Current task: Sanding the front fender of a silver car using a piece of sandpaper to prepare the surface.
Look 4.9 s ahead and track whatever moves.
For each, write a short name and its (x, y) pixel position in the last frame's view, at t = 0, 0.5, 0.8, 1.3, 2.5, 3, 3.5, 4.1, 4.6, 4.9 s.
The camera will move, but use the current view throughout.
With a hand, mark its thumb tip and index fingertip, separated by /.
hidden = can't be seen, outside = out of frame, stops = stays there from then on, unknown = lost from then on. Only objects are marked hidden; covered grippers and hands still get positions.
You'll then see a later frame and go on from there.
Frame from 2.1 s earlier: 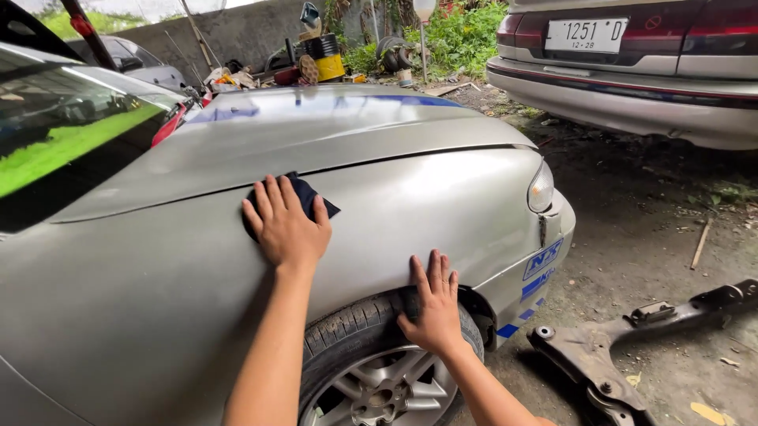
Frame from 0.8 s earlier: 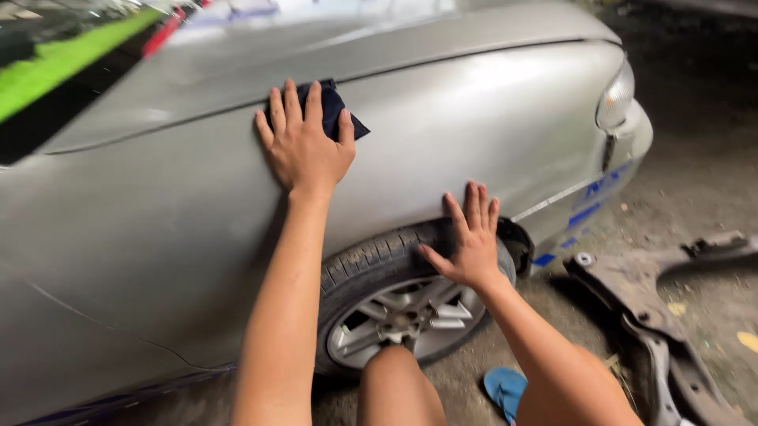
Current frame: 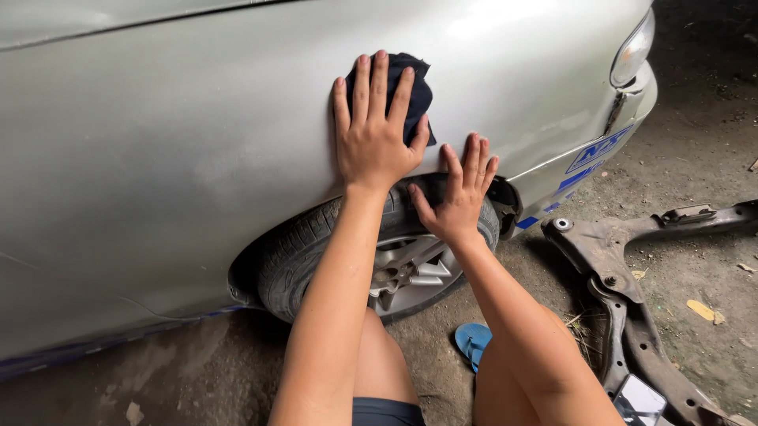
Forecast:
dark navy piece of sandpaper: (391, 97) (390, 99) (391, 98) (395, 98) (396, 103) (398, 105) (398, 104) (396, 105) (322, 60) (76, 56)
left hand: (423, 115)/(411, 69) (415, 116)/(409, 74) (417, 116)/(411, 75) (419, 117)/(413, 76) (422, 120)/(415, 77) (420, 119)/(417, 77) (419, 120)/(417, 77) (420, 119)/(416, 78) (352, 75)/(326, 23) (97, 44)/(61, 23)
right hand: (414, 185)/(447, 147) (471, 180)/(493, 130) (481, 173)/(501, 133) (486, 172)/(502, 136) (460, 184)/(505, 134) (461, 184)/(504, 133) (460, 184)/(505, 133) (460, 185)/(505, 133) (456, 192)/(506, 131) (457, 197)/(497, 135)

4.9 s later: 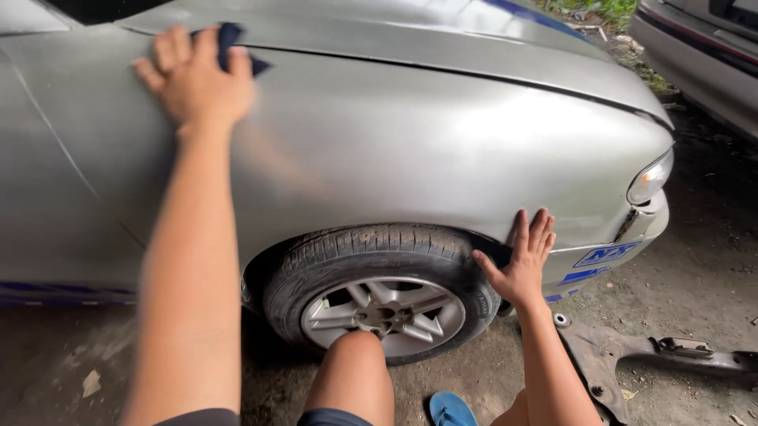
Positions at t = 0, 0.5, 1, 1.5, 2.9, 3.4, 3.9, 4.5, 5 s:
dark navy piece of sandpaper: (221, 57) (241, 72) (297, 164) (205, 220) (408, 162) (440, 126) (463, 165) (478, 181) (397, 92)
left hand: (242, 53)/(221, 32) (266, 75)/(234, 42) (325, 170)/(296, 133) (221, 215)/(180, 214) (433, 185)/(433, 140) (468, 146)/(461, 102) (490, 197)/(491, 145) (487, 218)/(504, 160) (422, 110)/(400, 70)
right hand: (476, 254)/(524, 210) (509, 235)/(528, 212) (522, 241)/(510, 248) (477, 260)/(517, 208) (466, 265)/(521, 207) (467, 265)/(518, 206) (467, 268)/(517, 210) (471, 269)/(518, 211) (465, 265)/(517, 208)

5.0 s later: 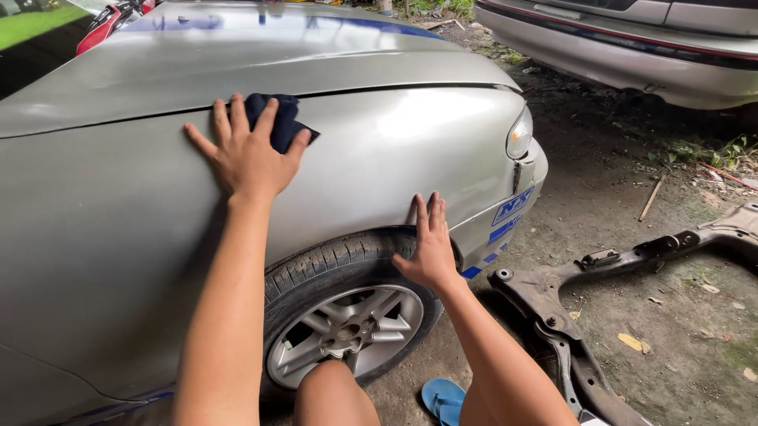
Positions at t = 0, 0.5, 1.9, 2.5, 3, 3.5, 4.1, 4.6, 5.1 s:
dark navy piece of sandpaper: (274, 124) (303, 154) (359, 194) (367, 195) (388, 197) (407, 198) (407, 199) (408, 201) (379, 189)
left hand: (302, 134)/(270, 105) (346, 183)/(299, 127) (357, 222)/(372, 175) (365, 222)/(381, 177) (384, 218)/(404, 179) (401, 214)/(422, 182) (401, 212)/(423, 183) (403, 216)/(423, 186) (360, 217)/(375, 164)
right hand: (394, 257)/(418, 193) (392, 256)/(420, 197) (368, 278)/(366, 227) (376, 280)/(374, 229) (390, 273)/(393, 227) (403, 272)/(409, 227) (401, 271)/(409, 229) (393, 271)/(408, 229) (350, 254)/(368, 223)

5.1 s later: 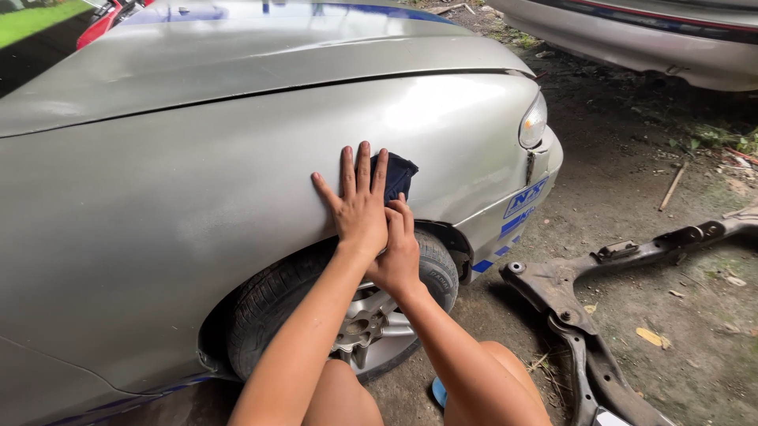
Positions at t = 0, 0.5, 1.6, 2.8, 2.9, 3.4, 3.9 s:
dark navy piece of sandpaper: (388, 178) (403, 160) (471, 187) (459, 192) (445, 186) (487, 197) (481, 192)
left hand: (370, 206)/(385, 151) (309, 150)/(258, 96) (297, 122)/(253, 99) stops
right hand: (360, 244)/(378, 212) (355, 229)/(404, 165) (454, 197)/(478, 178) (446, 202)/(466, 182) (432, 204)/(446, 180) (471, 203)/(490, 189) (467, 200)/(484, 183)

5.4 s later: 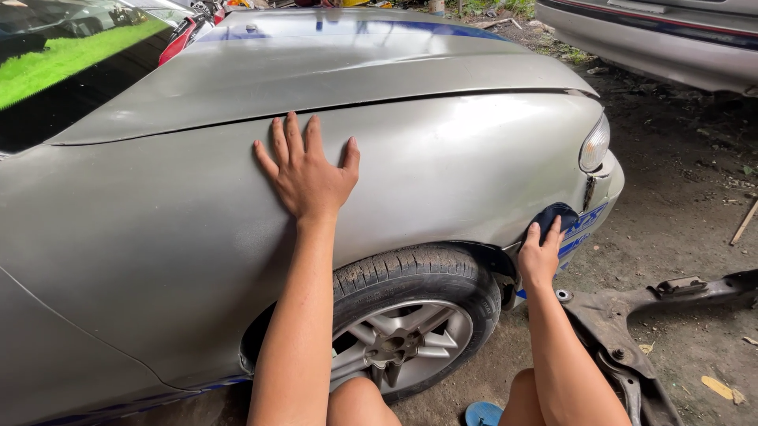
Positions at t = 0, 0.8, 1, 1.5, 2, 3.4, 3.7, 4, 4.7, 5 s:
dark navy piece of sandpaper: (551, 225) (531, 214) (504, 210) (510, 212) (531, 213) (538, 213) (495, 212) (530, 214) (551, 215) (504, 212)
right hand: (535, 223)/(560, 212) (511, 222)/(536, 204) (484, 228)/(502, 202) (490, 228)/(510, 202) (513, 224)/(532, 204) (517, 221)/(535, 208) (481, 227)/(484, 218) (516, 217)/(523, 218) (540, 214)/(567, 200) (491, 221)/(496, 196)

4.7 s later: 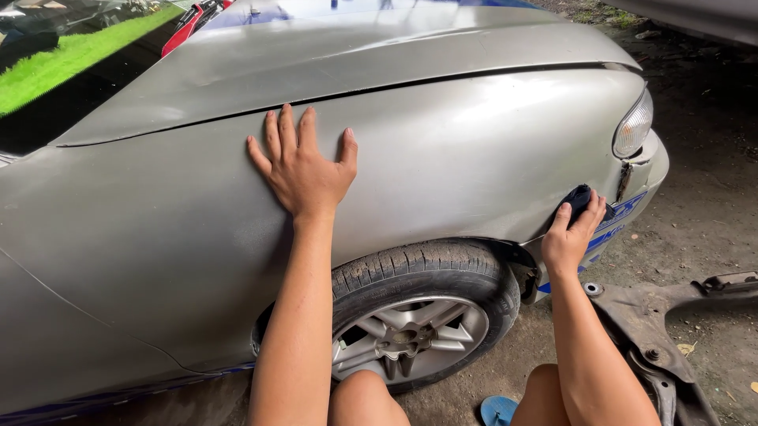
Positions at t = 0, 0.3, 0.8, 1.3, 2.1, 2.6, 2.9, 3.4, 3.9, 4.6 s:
dark navy piece of sandpaper: (576, 207) (519, 206) (555, 209) (581, 214) (562, 208) (571, 204) (521, 207) (576, 216) (528, 203) (501, 136)
left hand: (346, 132)/(310, 112) (345, 132)/(309, 112) (344, 134)/(308, 114) (344, 134)/(308, 115) (397, 145)/(352, 113) (397, 147)/(352, 115) (396, 147)/(356, 117) stops
right hand: (563, 206)/(594, 190) (504, 216)/(510, 189) (547, 208)/(579, 192) (580, 209)/(609, 199) (551, 208)/(585, 187) (557, 204)/(591, 184) (507, 213)/(542, 183) (572, 209)/(604, 208) (517, 202)/(553, 175) (496, 142)/(509, 100)

